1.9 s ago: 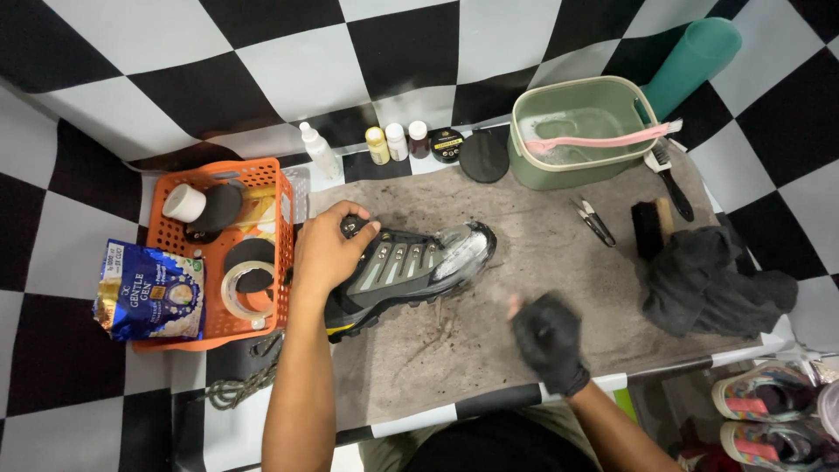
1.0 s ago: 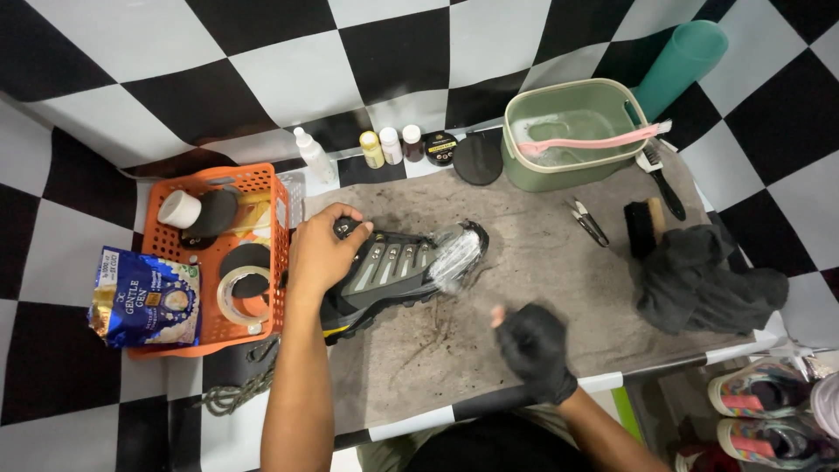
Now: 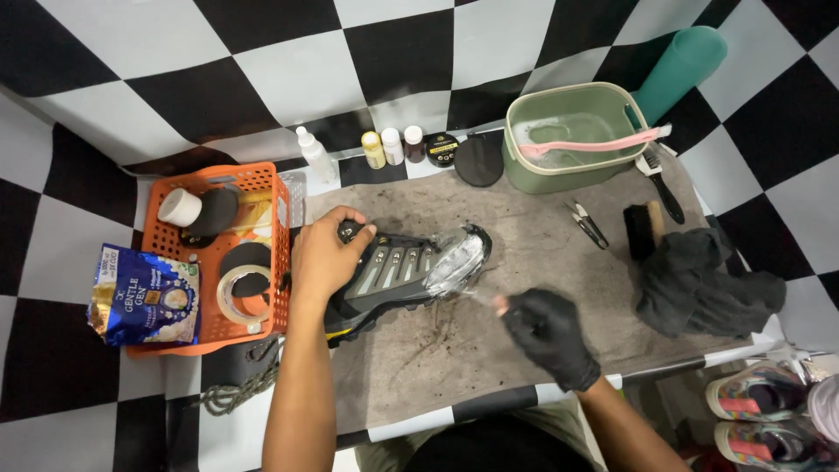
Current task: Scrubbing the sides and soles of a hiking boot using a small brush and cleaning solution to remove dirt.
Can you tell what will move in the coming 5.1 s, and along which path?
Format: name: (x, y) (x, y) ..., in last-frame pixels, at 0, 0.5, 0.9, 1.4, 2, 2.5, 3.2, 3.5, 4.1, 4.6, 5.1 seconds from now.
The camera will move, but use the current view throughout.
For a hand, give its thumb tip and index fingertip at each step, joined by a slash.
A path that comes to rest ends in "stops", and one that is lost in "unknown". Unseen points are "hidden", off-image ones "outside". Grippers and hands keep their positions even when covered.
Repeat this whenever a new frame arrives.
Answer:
gray and black hiking boot: (388, 274) (394, 281) (398, 285) (409, 299) (417, 313) (412, 303) (408, 277) stops
clear-handled toothbrush: (482, 299) (517, 269) (512, 267) (525, 282) (557, 225) (583, 180) (531, 259) (520, 269) (516, 280) (519, 290) (528, 281)
left hand: (370, 233)/(364, 228) (375, 239)/(366, 233) (379, 249)/(369, 241) (395, 279)/(387, 269) (418, 312)/(402, 300) (412, 301)/(401, 291) (407, 283)/(393, 266) stops
right hand: (505, 298)/(511, 291) (534, 274)/(537, 264) (531, 268)/(534, 261) (549, 276)/(544, 264) (578, 118)/(580, 129) (604, 178)/(596, 175) (553, 271)/(550, 254) (534, 288)/(532, 270) (528, 296)/(525, 288) (540, 293)/(539, 284) (546, 292)/(548, 280)

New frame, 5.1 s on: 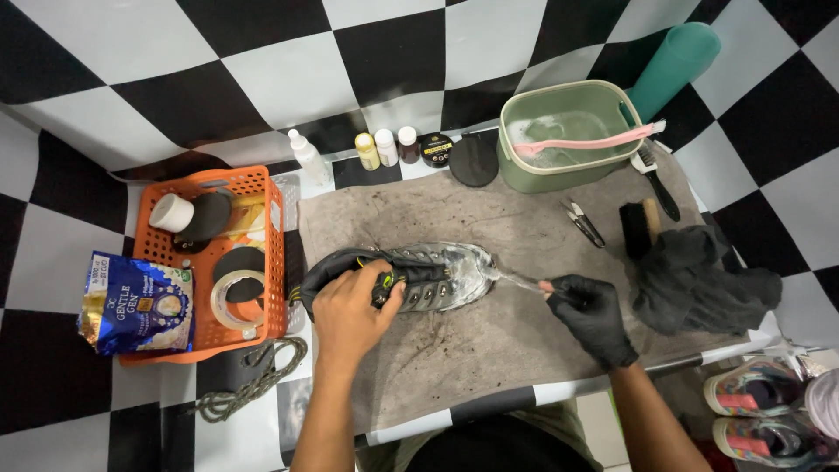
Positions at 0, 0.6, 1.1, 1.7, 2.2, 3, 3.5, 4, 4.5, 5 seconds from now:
clear-handled toothbrush: (523, 282) (516, 285) (512, 284) (503, 275) (514, 287) (549, 268) (533, 270) (522, 278) (535, 260) (559, 213)
left hand: (401, 280)/(387, 270) (396, 274)/(386, 268) (395, 274)/(386, 269) (396, 277)/(386, 271) (392, 273)/(384, 268) (373, 254)/(365, 251) (376, 246)/(368, 240) (374, 243)/(368, 237) (373, 244)/(367, 239) (391, 241)/(368, 226)
right hand: (541, 293)/(543, 280) (525, 306)/(522, 303) (521, 308)/(518, 306) (511, 295)/(514, 284) (524, 309)/(523, 309) (561, 292)/(564, 281) (545, 287)/(548, 281) (537, 285)/(539, 275) (552, 279)/(564, 263) (570, 131)/(571, 130)

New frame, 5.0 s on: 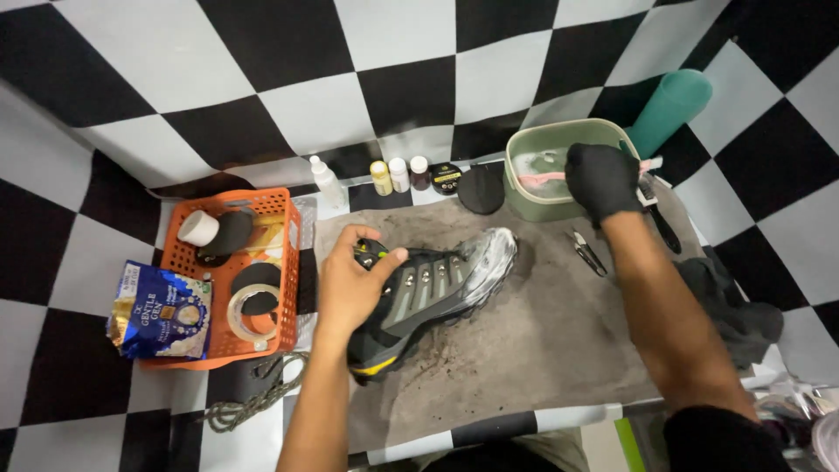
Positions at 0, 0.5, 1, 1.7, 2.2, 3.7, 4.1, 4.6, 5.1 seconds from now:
gray and black hiking boot: (419, 295) (422, 292) (419, 288) (409, 285) (406, 284) (410, 287) (414, 288) stops
clear-handled toothbrush: (560, 240) (583, 198) (519, 261) (474, 305) (446, 337) (459, 299) (470, 293) (483, 284) (498, 275)
left hand: (399, 259)/(379, 245) (410, 294)/(388, 257) (401, 286)/(384, 254) (389, 278)/(373, 250) (385, 272)/(372, 254) (386, 278)/(372, 256) (390, 279)/(375, 258) (399, 286)/(381, 263) (388, 278)/(379, 263)
right hand: (571, 164)/(572, 163) (599, 198)/(603, 192) (537, 281)/(538, 267) (499, 316)/(503, 315) (474, 345)/(477, 356) (470, 330)/(469, 317) (573, 201)/(577, 190) (579, 161)/(576, 162) (515, 286)/(513, 271)

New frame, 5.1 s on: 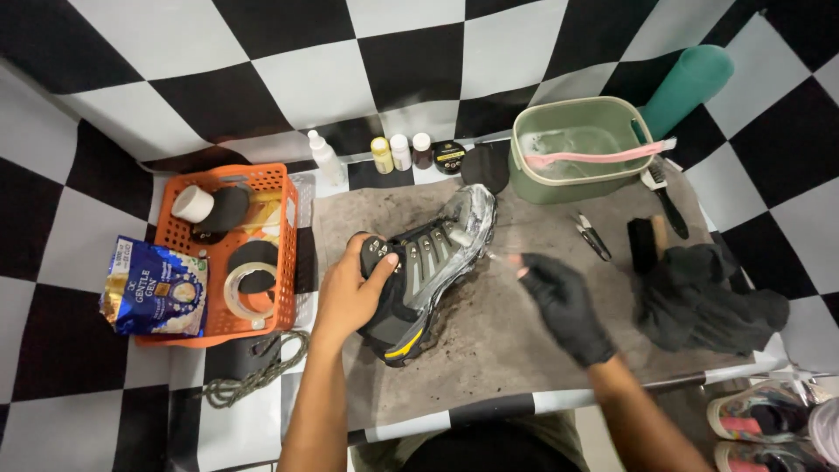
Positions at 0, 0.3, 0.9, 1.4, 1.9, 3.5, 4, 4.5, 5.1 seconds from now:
gray and black hiking boot: (419, 271) (420, 271) (419, 272) (419, 271) (403, 267) (434, 268) stops
clear-handled toothbrush: (503, 258) (446, 306) (473, 275) (470, 273) (539, 255) stops
white spray bottle: (326, 157) (326, 157) (326, 157) (326, 157) (326, 157) (323, 152) (275, 279) (464, 405) (447, 351)
left hand: (391, 259)/(382, 244) (390, 257)/(382, 242) (387, 254)/(381, 239) (386, 254)/(380, 239) (365, 251)/(358, 235) (346, 152)/(311, 150) (295, 276)/(271, 265) (494, 429)/(483, 407) (497, 345)/(458, 346)
right hand: (521, 270)/(519, 255) (476, 308)/(472, 293) (482, 296)/(478, 281) (491, 294)/(490, 280) (555, 277)/(553, 261) (557, 282)/(552, 266) stops

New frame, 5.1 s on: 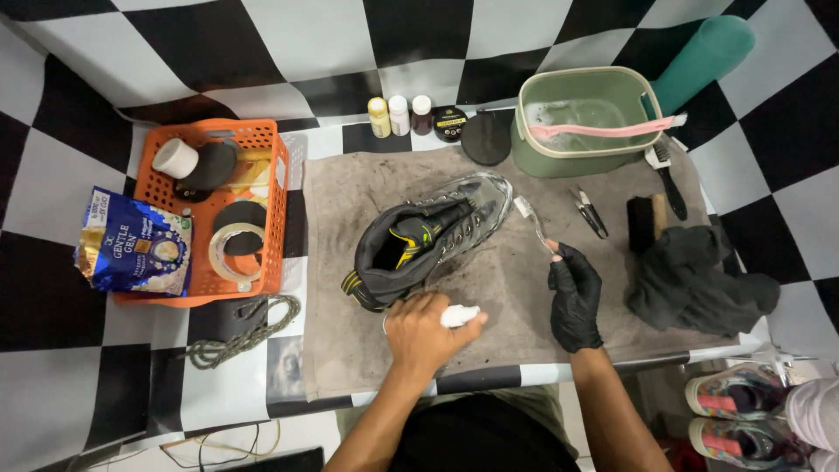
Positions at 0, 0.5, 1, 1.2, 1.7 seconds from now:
clear-handled toothbrush: (539, 227) (539, 226) (536, 227) (545, 226) (555, 223)
white spray bottle: (435, 319) (444, 329) (436, 322) (447, 317) (456, 302)
left hand: (486, 315)/(446, 315) (494, 328)/(456, 334) (484, 313)/(453, 326) (493, 306)/(460, 328) (508, 292)/(468, 319)

